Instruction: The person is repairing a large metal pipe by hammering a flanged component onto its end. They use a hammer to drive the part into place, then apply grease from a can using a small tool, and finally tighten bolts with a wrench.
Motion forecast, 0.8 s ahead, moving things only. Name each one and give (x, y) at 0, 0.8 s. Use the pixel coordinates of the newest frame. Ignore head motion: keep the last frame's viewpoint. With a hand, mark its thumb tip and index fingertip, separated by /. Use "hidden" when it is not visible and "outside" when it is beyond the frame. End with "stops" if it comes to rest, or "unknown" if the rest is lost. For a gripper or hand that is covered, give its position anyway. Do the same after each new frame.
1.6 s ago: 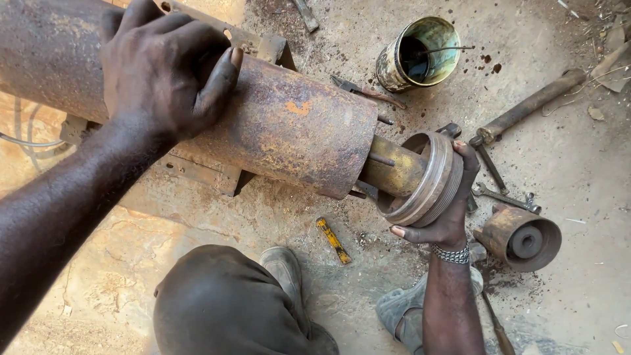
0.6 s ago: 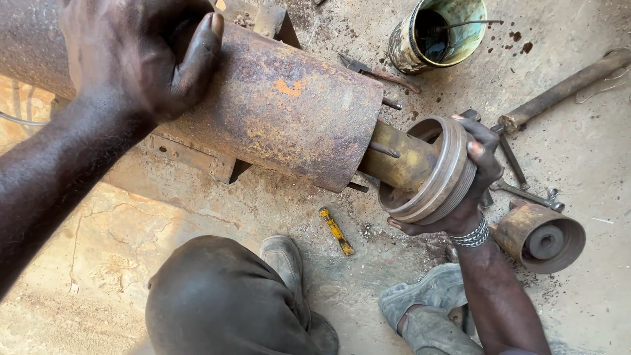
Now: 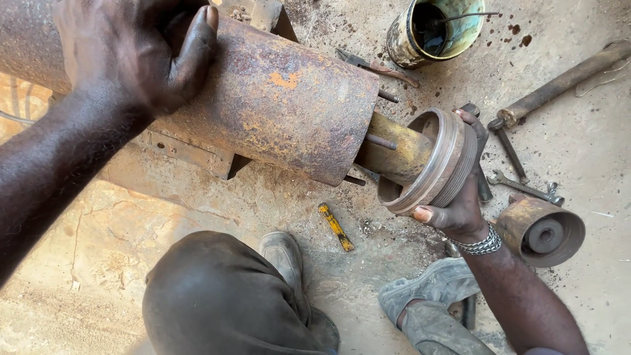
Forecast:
right hand: (421, 211)/(466, 116) (424, 196)/(461, 108)

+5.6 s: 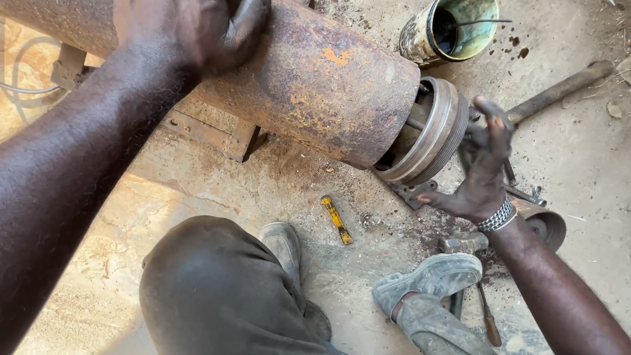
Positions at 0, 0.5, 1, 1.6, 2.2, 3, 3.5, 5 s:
large rusty metal pipe: hidden hidden (186, 38) outside (137, 4) (208, 20) (193, 19) outside
threaded metal end flange: (428, 133) (426, 132) (419, 131) (393, 128) (407, 131) (393, 138) (390, 135) (411, 131)
right hand: (418, 187)/(477, 114) (432, 169)/(424, 120) (444, 163)/(440, 128) (429, 159)/(398, 169) (403, 190)/(467, 93) (378, 187)/(422, 113) (365, 185)/(425, 113) (437, 118)/(451, 62)

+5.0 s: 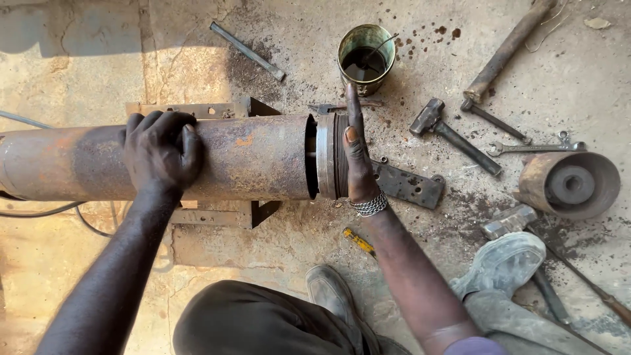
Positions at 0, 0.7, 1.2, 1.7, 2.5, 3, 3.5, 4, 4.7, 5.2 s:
large rusty metal pipe: (143, 162) hidden hidden (194, 145) (134, 156) (136, 159) (139, 156) (143, 154) (139, 155) (145, 154)
short thick wooden log: hidden (589, 353) (589, 353) outside (409, 242) (625, 217) (451, 169) (388, 175) (434, 180) (374, 186)
right hand: (356, 136)/(355, 91) (473, 155)/(481, 144) (513, 225)/(516, 218) (524, 308)/(544, 294) (424, 189)/(396, 173) (573, 191)/(577, 183) (440, 191)/(472, 130) (387, 210)/(416, 139) (429, 206)/(464, 141) (371, 217)/(405, 146)

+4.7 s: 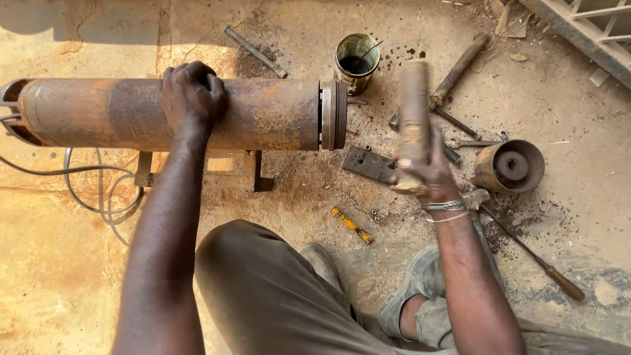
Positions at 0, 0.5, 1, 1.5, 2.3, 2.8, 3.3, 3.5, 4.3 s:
large rusty metal pipe: (163, 114) (169, 114) (167, 114) (169, 114) (184, 116) (186, 117) (186, 117) (185, 116) (181, 113)
short thick wooden log: (414, 126) (369, 134) (355, 140) (417, 163) (353, 183) stops
thin grease brush: (368, 51) (368, 51) (368, 51) (364, 55) (359, 59) (389, 49) (394, 60) (382, 68) (323, 78)
left hand: (211, 75)/(212, 78) (210, 76)/(210, 77) (208, 76)/(210, 77) (209, 79)/(211, 81) (198, 95)/(209, 94) (210, 88)/(214, 88) (203, 91)/(213, 88) (202, 91)/(213, 88) (216, 71)/(214, 64)
right hand: (408, 168)/(432, 123) (361, 181)/(388, 125) (351, 179)/(399, 138) (414, 187)/(440, 155) (385, 51)/(390, 58) (410, 57)/(410, 55) (411, 67)/(411, 74) (400, 75)/(399, 84) (354, 63)/(371, 77)

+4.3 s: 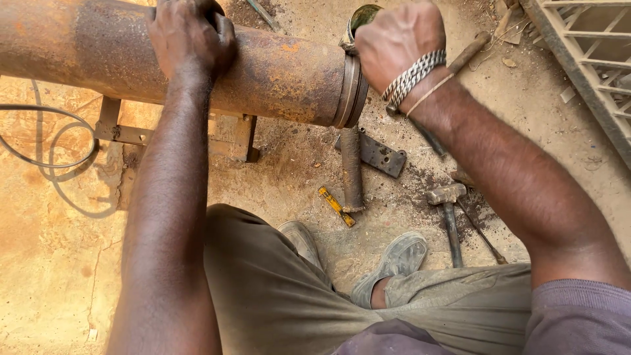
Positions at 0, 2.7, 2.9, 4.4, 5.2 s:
large rusty metal pipe: (163, 57) hidden (150, 57) (153, 58) (141, 56)
short thick wooden log: (352, 168) (352, 168) (352, 168) (343, 160) (413, 111)
thin grease brush: (355, 48) (340, 158) (355, 127) (380, 21) (380, 21)
right hand: (377, 37)/(392, 58) (344, 155)/(338, 164) (359, 125)/(349, 135) (332, 186)/(353, 172) (406, 149)/(429, 112)

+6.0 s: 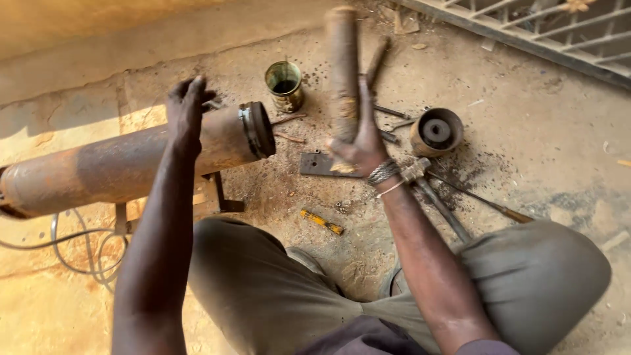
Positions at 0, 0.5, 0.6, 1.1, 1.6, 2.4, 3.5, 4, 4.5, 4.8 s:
short thick wooden log: (344, 87) (318, 178) (331, 184) (322, 137) (318, 129) (316, 101) (336, 120) (312, 149) (316, 156) (318, 165)
small metal-handled sledgehammer: (383, 133) (353, 130) (352, 132) (373, 95) (557, 122) (442, 132) (416, 134) (419, 149) (511, 156) (396, 173)
left hand: (201, 77)/(198, 79) (347, 182)/(333, 155) (358, 190)/(356, 162) (353, 138)/(356, 125) (347, 119)/(353, 110) (341, 97)/(351, 83) (355, 118)/(366, 98) (324, 132)/(345, 110) (334, 139)/(353, 122) (345, 161)/(352, 140)
right hand: (326, 143)/(360, 78) (370, 141)/(368, 114) (369, 142)/(364, 124) (368, 104)/(369, 101) (588, 90)/(570, 98) (445, 112)/(441, 120) (413, 118)/(413, 121) (419, 127)/(418, 133) (498, 132)/(497, 135) (392, 165)/(394, 166)

